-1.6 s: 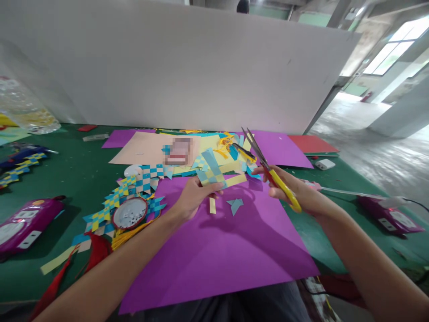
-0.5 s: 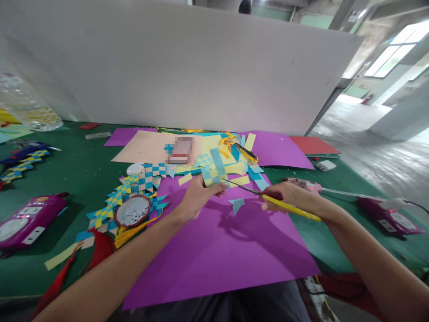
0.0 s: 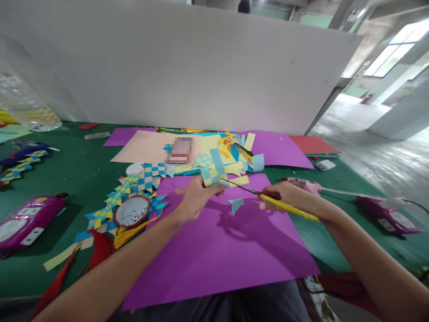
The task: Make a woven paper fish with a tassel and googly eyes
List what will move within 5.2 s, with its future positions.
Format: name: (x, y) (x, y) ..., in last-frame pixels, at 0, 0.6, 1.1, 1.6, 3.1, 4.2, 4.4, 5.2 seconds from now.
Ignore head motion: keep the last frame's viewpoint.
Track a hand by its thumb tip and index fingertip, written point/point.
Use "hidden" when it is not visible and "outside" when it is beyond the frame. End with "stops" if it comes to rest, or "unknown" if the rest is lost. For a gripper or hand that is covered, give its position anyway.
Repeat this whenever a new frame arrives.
scissors with yellow and red handles: (269, 198) (268, 197) (266, 196) (265, 196) (257, 173) (271, 165) (273, 164) (268, 166)
small blue and yellow woven paper piece: (214, 170) (213, 170) (211, 169) (210, 168) (204, 162) (243, 159) (250, 159) (250, 161)
blue paper scrap: (236, 205) (236, 205) (236, 205) (236, 205) (236, 205) (208, 200) (204, 199) (207, 209)
small yellow paper scrap: hidden hidden hidden hidden (234, 184) (209, 182) (212, 188) (231, 195)
left hand: (227, 184)/(223, 182) (227, 184)/(223, 182) (226, 183)/(223, 179) (226, 182)/(222, 180) (215, 172)/(211, 166) (241, 210)/(243, 188) (237, 217)/(240, 197) (194, 236)/(190, 217)
right hand: (259, 207)/(271, 208) (257, 206)/(270, 208) (256, 205)/(270, 207) (256, 206)/(266, 204) (241, 180)/(245, 185) unknown

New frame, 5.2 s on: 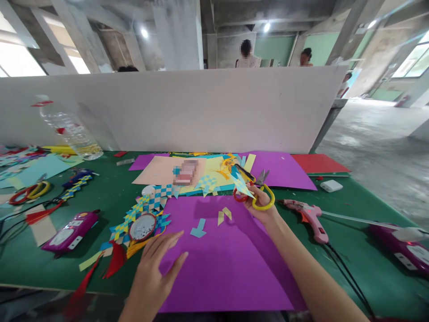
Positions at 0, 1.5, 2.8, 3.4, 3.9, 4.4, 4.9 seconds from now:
scissors with yellow and red handles: (257, 191) (245, 198) (232, 209) (232, 221) (234, 216) stops
small blue and yellow woven paper piece: (242, 185) (224, 201) (204, 190) (218, 204) (214, 200) (222, 214) (222, 218)
small yellow paper scrap: (221, 217) (155, 318) hidden hidden hidden hidden hidden
left hand: (185, 253)/(184, 236) outside (204, 193)/(198, 190) (218, 207)/(214, 202) (213, 201)/(209, 199) (220, 216)/(219, 210) (220, 209)/(221, 211)
right hand: (246, 184)/(246, 186) (232, 191)/(227, 191) (231, 211)/(236, 207) (223, 216)/(218, 213) (232, 249)/(225, 244) (246, 247)/(250, 234) (225, 220)/(230, 227)

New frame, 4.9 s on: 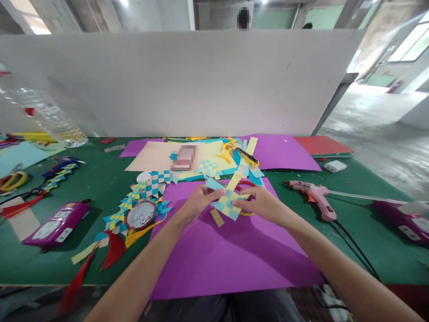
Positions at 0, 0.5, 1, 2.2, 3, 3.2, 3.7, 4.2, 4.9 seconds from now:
scissors with yellow and red handles: (245, 192) (245, 192) (245, 192) (245, 192) (245, 192) (245, 192) (245, 192) (237, 192) (253, 188)
small blue and yellow woven paper piece: (228, 200) (232, 194) (233, 189) (235, 193) (212, 173) (213, 173) (232, 201) (211, 171) (216, 183)
left hand: (226, 191)/(226, 193) (191, 166)/(191, 168) (217, 182)/(223, 186) (227, 192)/(226, 194) (210, 175)/(210, 178) (211, 176)/(211, 178) (229, 198)/(233, 197) (208, 176)/(205, 176) (218, 183)/(216, 174)
right hand: (231, 202)/(237, 209) (237, 197)/(244, 205) (238, 191)/(241, 199) (236, 192)/(244, 201) (233, 206)/(227, 198) (234, 206)/(227, 196) (245, 183)/(236, 180) (237, 195)/(234, 189) (248, 187)/(249, 174)

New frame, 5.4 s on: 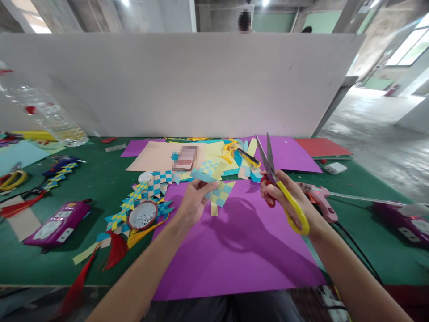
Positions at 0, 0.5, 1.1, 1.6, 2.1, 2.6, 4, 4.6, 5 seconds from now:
scissors with yellow and red handles: (278, 184) (276, 199) (268, 202) (263, 202) (261, 202) (261, 202) (249, 189) (268, 185) (287, 198)
small blue and yellow woven paper piece: (218, 191) (221, 195) (223, 201) (224, 202) (224, 203) (224, 204) (227, 204) (225, 199) (226, 200)
left hand: (219, 183)/(215, 180) (222, 184)/(218, 185) (226, 188)/(224, 190) (227, 189)/(224, 190) (229, 191)/(225, 192) (229, 191)/(224, 192) (235, 199)/(229, 187) (230, 191)/(226, 192) (233, 193)/(228, 196)
right hand: (263, 188)/(264, 179) (264, 209)/(260, 197) (254, 209)/(252, 199) (249, 208)/(249, 198) (246, 207)/(247, 198) (246, 206)/(246, 199) (234, 198)/(239, 185) (258, 202)/(257, 180) (276, 211)/(269, 194)

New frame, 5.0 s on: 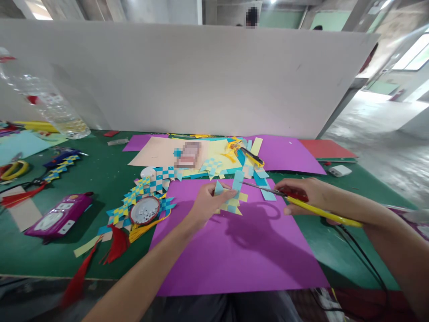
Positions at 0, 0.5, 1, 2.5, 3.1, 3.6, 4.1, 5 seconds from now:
scissors with yellow and red handles: (294, 199) (276, 197) (275, 198) (267, 190) stops
small blue and yellow woven paper piece: (231, 198) (232, 200) (231, 200) (193, 175) (200, 178) (216, 176) (225, 179) (228, 190)
short yellow paper strip: (217, 208) (217, 208) (217, 208) (217, 208) (177, 250) hidden hidden hidden
left hand: (239, 190)/(233, 194) (240, 192)/(234, 198) (240, 192)/(233, 199) (190, 164)/(191, 163) (203, 168)/(202, 169) (224, 168)/(221, 170) (231, 170)/(229, 172) (231, 183)/(222, 192)
right hand: (283, 211)/(274, 193) (262, 206)/(259, 196) (262, 207)/(259, 194) (235, 209)/(231, 198) (185, 281)/(180, 242) (181, 272)/(183, 244) (194, 293)/(193, 292) (244, 179)/(245, 191)

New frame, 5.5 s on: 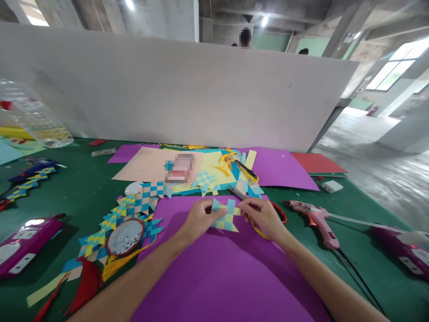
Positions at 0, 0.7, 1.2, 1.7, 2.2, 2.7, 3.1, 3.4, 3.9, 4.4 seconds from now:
small blue and yellow woven paper piece: (225, 216) (230, 218) (232, 222) (233, 221) (227, 208) (229, 211) (230, 209) (232, 210) stops
left hand: (228, 209)/(220, 216) (224, 202)/(219, 217) (228, 207)/(227, 211) (232, 209)/(235, 204) (227, 207)/(221, 195) (234, 219)/(230, 206) (234, 216)/(231, 207) (235, 217)/(232, 213) (236, 216)/(231, 219) (226, 203)/(221, 207)
right hand: (239, 202)/(242, 213) (237, 212)/(244, 219) (235, 216)/(240, 222) (242, 217)/(235, 219) (239, 207)/(237, 215) (236, 212)/(238, 222) (238, 209)/(241, 220) (238, 209)/(242, 218) (239, 207)/(245, 214) (236, 215)/(244, 222)

